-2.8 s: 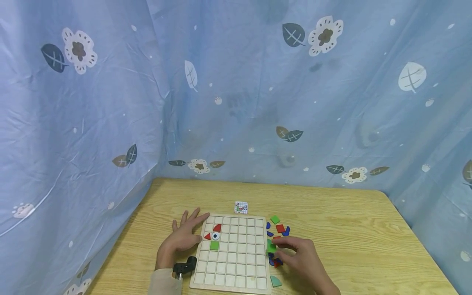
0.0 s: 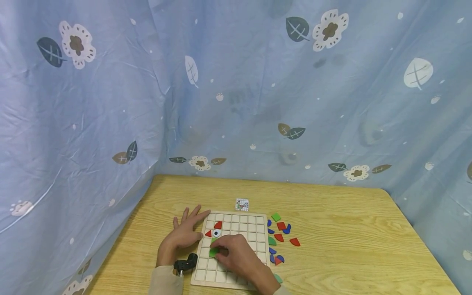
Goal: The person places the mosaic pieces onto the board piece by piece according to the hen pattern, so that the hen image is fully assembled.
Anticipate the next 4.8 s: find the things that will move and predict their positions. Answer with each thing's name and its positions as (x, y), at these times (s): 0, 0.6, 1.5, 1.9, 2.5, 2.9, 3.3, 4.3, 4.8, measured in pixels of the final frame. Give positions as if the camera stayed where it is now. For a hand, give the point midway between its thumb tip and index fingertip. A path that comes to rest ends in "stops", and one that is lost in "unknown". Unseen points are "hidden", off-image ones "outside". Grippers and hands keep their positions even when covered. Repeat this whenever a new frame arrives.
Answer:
dark green quarter-circle tile: (279, 279) (279, 279) (279, 279) (276, 280) (277, 275) (277, 276) (279, 272) (283, 273) (286, 272)
right hand: (212, 255) (229, 260) (281, 276) (277, 281) (279, 275) (277, 279) (278, 275) (279, 276) (286, 275)

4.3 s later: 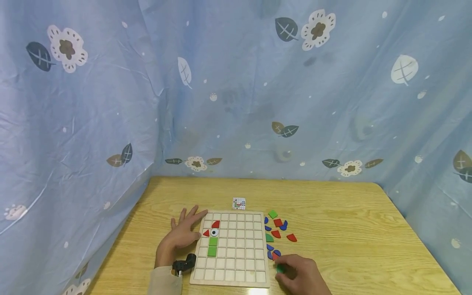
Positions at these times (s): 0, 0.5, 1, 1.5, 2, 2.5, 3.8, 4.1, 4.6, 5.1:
dark green quarter-circle tile: (281, 268) (284, 267) (261, 257) (228, 256) (212, 260) stops
right hand: (276, 271) (284, 270) (262, 262) (228, 260) (210, 264) (208, 265) (264, 238) (276, 217) (272, 210) (277, 214)

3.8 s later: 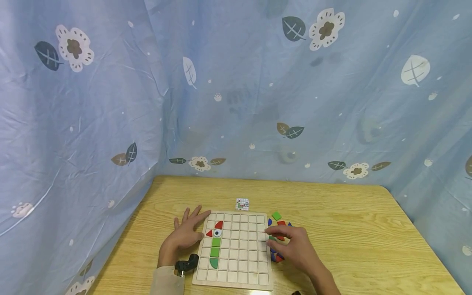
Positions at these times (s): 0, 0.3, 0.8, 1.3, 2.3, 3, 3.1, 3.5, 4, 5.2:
light green square tile: (277, 216) (277, 216) (276, 215) (277, 217) (275, 218) (278, 219) (278, 219) (279, 218) (268, 238) (223, 264)
right hand: (268, 240) (280, 219) (276, 212) (280, 216) (277, 216) (280, 218) (279, 219) (281, 218) (271, 240) (223, 266)

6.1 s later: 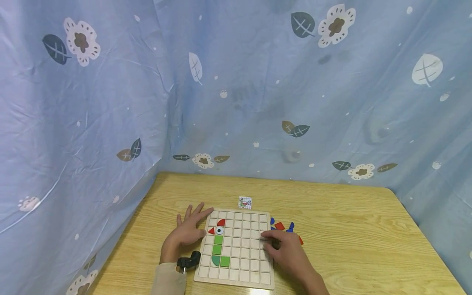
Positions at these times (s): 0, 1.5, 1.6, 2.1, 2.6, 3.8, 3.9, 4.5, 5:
dark green quarter-circle tile: hidden (300, 259) (297, 258) (296, 258) (294, 260) (235, 261) stops
right hand: (263, 244) (302, 262) (299, 260) (295, 260) (291, 264) (231, 265) (230, 265) (233, 262) (242, 257)

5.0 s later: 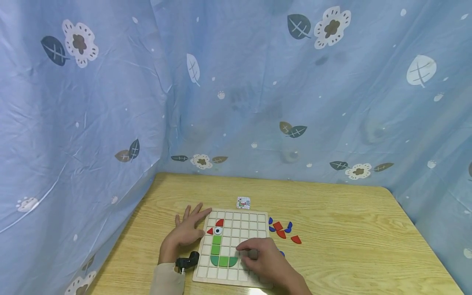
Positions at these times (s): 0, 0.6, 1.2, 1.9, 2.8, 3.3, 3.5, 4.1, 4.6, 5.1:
red quarter-circle tile: (296, 239) (296, 239) (296, 241) (276, 241) (230, 249) (226, 250) stops
right hand: (240, 257) (287, 241) (297, 242) (278, 244) (229, 252) (223, 253) (222, 252) (235, 248) (276, 231) (278, 224)

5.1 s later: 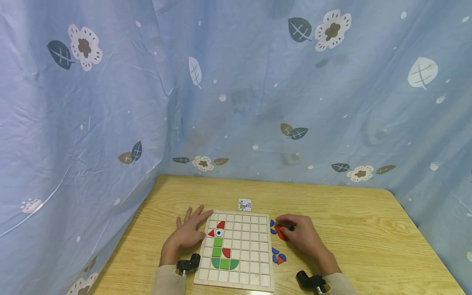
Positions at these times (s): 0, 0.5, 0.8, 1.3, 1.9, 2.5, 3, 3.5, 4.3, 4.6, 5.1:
red square tile: (279, 227) (280, 224) (280, 224) (271, 239) (246, 249) (237, 253) stops
red quarter-circle tile: (281, 236) (281, 236) (281, 236) (281, 236) (281, 236) (281, 236) (281, 236) (286, 241) (294, 249) stops
right hand: (280, 226) (281, 224) (281, 224) (272, 240) (248, 251) (236, 255) (235, 254) (253, 245) (293, 253) (302, 255) (295, 252)

